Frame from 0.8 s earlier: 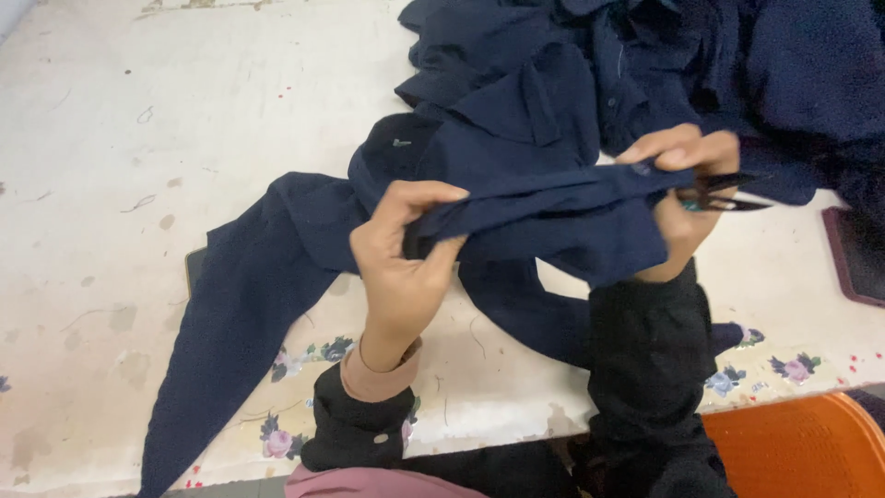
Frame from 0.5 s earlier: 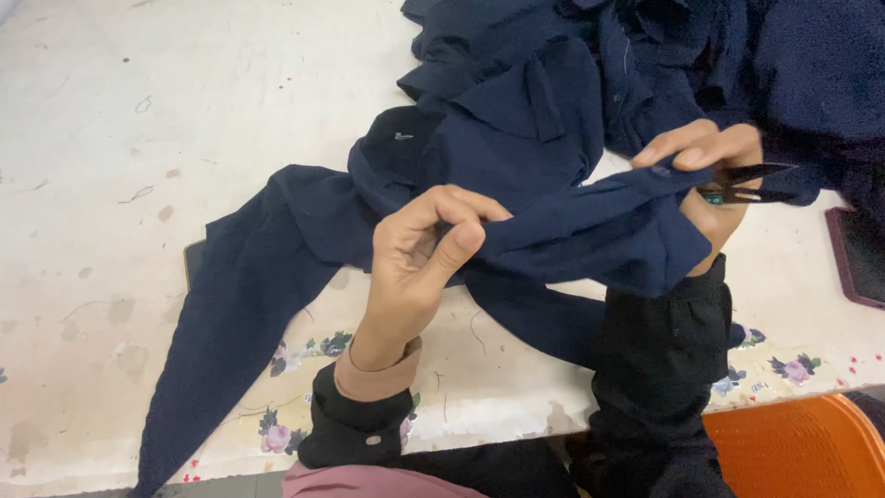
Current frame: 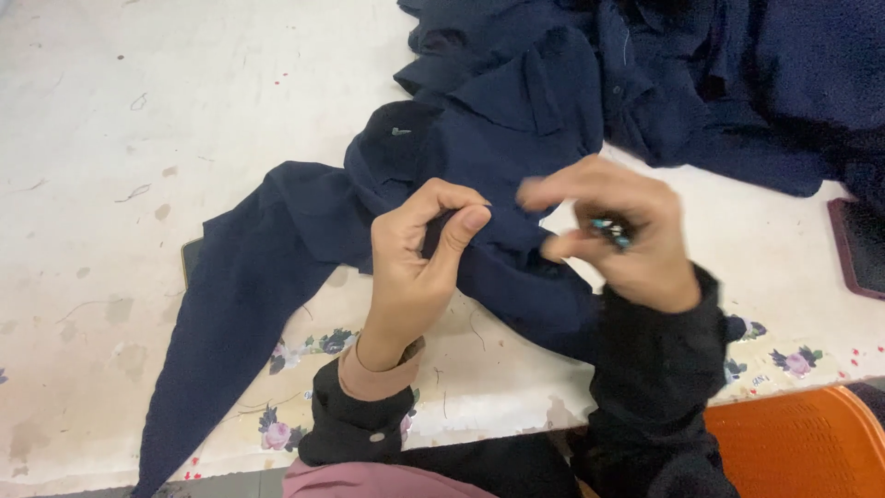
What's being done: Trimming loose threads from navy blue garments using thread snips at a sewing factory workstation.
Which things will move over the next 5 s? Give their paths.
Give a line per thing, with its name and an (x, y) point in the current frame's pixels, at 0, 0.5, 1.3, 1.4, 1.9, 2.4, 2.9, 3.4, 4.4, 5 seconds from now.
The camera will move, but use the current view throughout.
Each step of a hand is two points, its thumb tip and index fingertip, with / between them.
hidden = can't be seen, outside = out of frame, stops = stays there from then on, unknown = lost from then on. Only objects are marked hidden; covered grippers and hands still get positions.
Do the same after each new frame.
navy blue shirt: (467, 172) (467, 170) (466, 176) (467, 175) (475, 190) (461, 189) (470, 183) (476, 169) (477, 161) (469, 179)
black and teal thread snips: (611, 231) (633, 219) (665, 207) (660, 207) (619, 243) (619, 224) (609, 225) (568, 235) (589, 233) (632, 208)
left hand: (479, 207)/(485, 221) (482, 202)/(487, 226) (493, 226)/(474, 246) (492, 231)/(475, 250) (528, 272)/(502, 286) (524, 260)/(530, 248) (529, 259)/(549, 234) (521, 249)/(536, 198) (506, 237)/(523, 187) (469, 210)/(475, 243)
right hand: (543, 233)/(535, 209) (581, 189)/(564, 223) (613, 184)/(616, 211) (599, 167)/(608, 163) (566, 230)/(549, 259) (567, 204)/(554, 235) (561, 200)/(550, 176) (546, 244)/(525, 229) (572, 249)/(555, 224) (573, 193)/(571, 196)

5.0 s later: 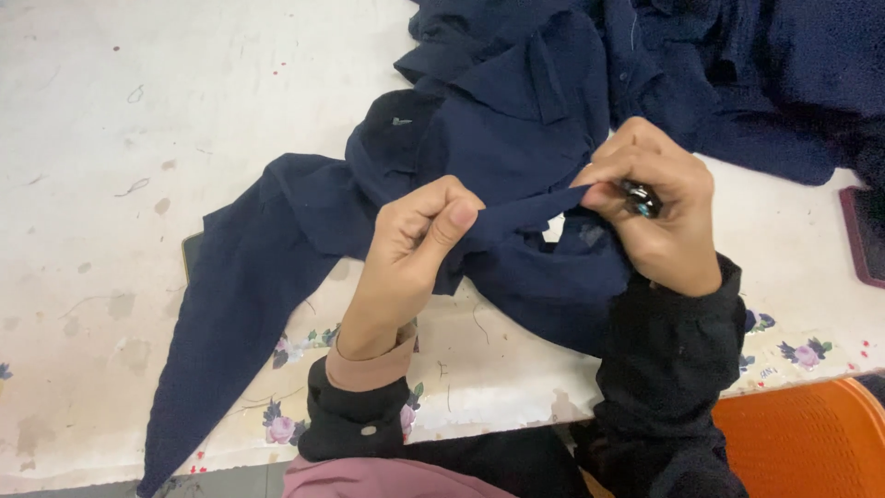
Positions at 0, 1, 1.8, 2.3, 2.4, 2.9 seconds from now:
black and teal thread snips: (640, 199) (701, 202) (613, 227) (601, 249) (600, 244) (586, 244)
left hand: (470, 202)/(476, 237) (412, 192)/(431, 210) (505, 238)/(516, 246) (508, 239)/(538, 239) (507, 241)/(539, 239) (514, 245)/(540, 238)
right hand: (579, 184)/(576, 187) (633, 191)/(639, 208) (558, 215)/(563, 236) (613, 238)/(583, 219) (621, 260)/(578, 218) (568, 254)/(559, 226)

